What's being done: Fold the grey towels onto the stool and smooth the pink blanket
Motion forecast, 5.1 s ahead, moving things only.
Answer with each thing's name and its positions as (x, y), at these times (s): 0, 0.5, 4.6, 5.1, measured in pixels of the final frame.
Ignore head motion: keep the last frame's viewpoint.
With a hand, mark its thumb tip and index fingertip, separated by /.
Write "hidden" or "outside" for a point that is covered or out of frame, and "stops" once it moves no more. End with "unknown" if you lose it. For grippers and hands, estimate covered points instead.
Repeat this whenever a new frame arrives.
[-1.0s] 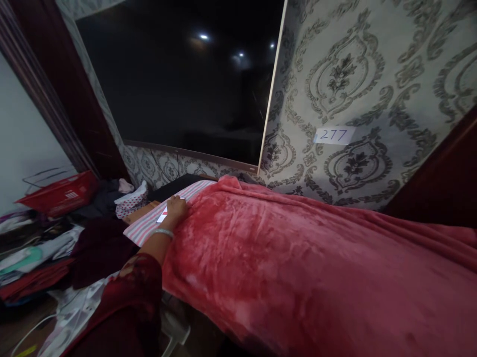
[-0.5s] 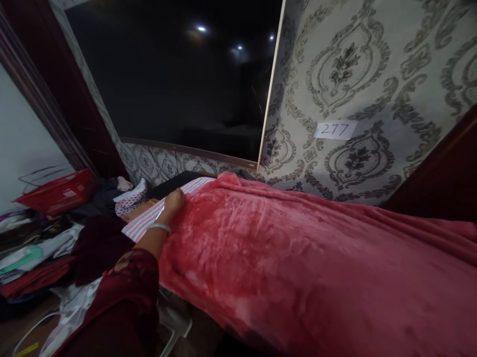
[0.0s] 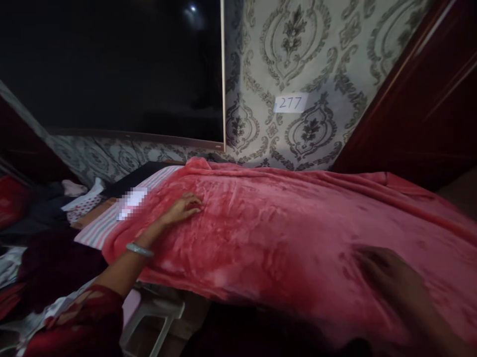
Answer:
pink fleece blanket: (302, 238) (288, 241) (341, 166) (308, 209)
left hand: (199, 208)/(199, 207) (201, 203)/(200, 207) (180, 28)/(152, 47) (222, 123)/(212, 123)
right hand: (352, 250)/(348, 247) (310, 231)/(308, 233) unknown

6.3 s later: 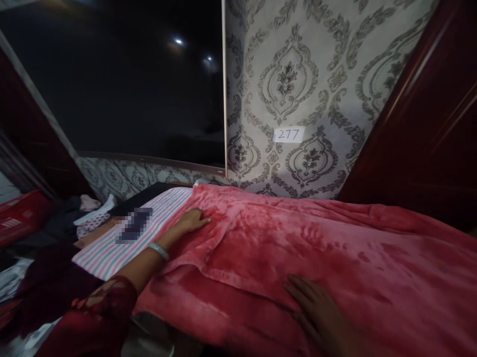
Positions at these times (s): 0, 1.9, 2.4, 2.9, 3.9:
pink fleece blanket: (306, 268) (301, 258) (296, 259) (306, 268) (301, 285)
left hand: (208, 219)/(203, 219) (196, 175)/(197, 179) (200, 205)/(197, 208) unknown
right hand: (296, 310)/(282, 286) (297, 308)/(287, 283) (301, 312)/(288, 287) (302, 308)/(288, 287) (328, 339)/(314, 325)

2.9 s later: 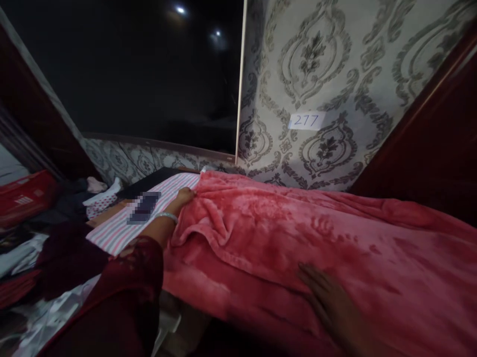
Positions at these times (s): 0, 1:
pink fleece blanket: (317, 258) (312, 274)
right hand: (311, 295)/(297, 274) (337, 324)/(323, 310)

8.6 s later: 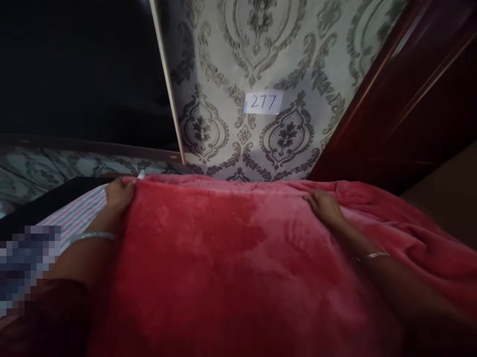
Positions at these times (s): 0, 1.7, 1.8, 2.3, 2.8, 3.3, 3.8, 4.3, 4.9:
pink fleece blanket: (268, 258) (282, 284) (282, 291) (263, 277) (232, 255) (211, 249) (206, 263) (246, 271) (296, 299)
left hand: (136, 180)/(136, 182) (84, 280)/(79, 265) (83, 279)/(82, 266) (65, 291)/(82, 281) (64, 288)/(81, 282) (58, 282)/(84, 274) (68, 293)/(82, 281) (68, 291)/(77, 275) (82, 286)/(80, 263)
right hand: (303, 196)/(302, 199) (307, 264)/(298, 240) (306, 264)/(298, 240) (219, 258)/(211, 236) (184, 231)/(176, 215) (157, 219)/(152, 207) (151, 212)/(153, 201) (242, 221)/(239, 209) outside/(301, 315)

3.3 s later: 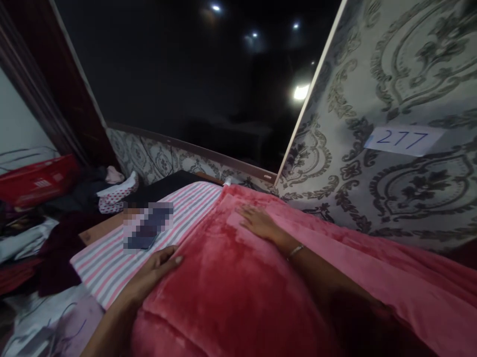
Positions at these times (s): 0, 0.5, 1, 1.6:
pink fleece blanket: (298, 288) (289, 302) (356, 350) outside
left hand: (186, 252)/(190, 251) (187, 264)/(188, 256) (187, 263)/(185, 249) (193, 263)/(187, 239)
right hand: (237, 225)/(233, 211) (232, 215)/(232, 205) (331, 270)/(324, 250) outside

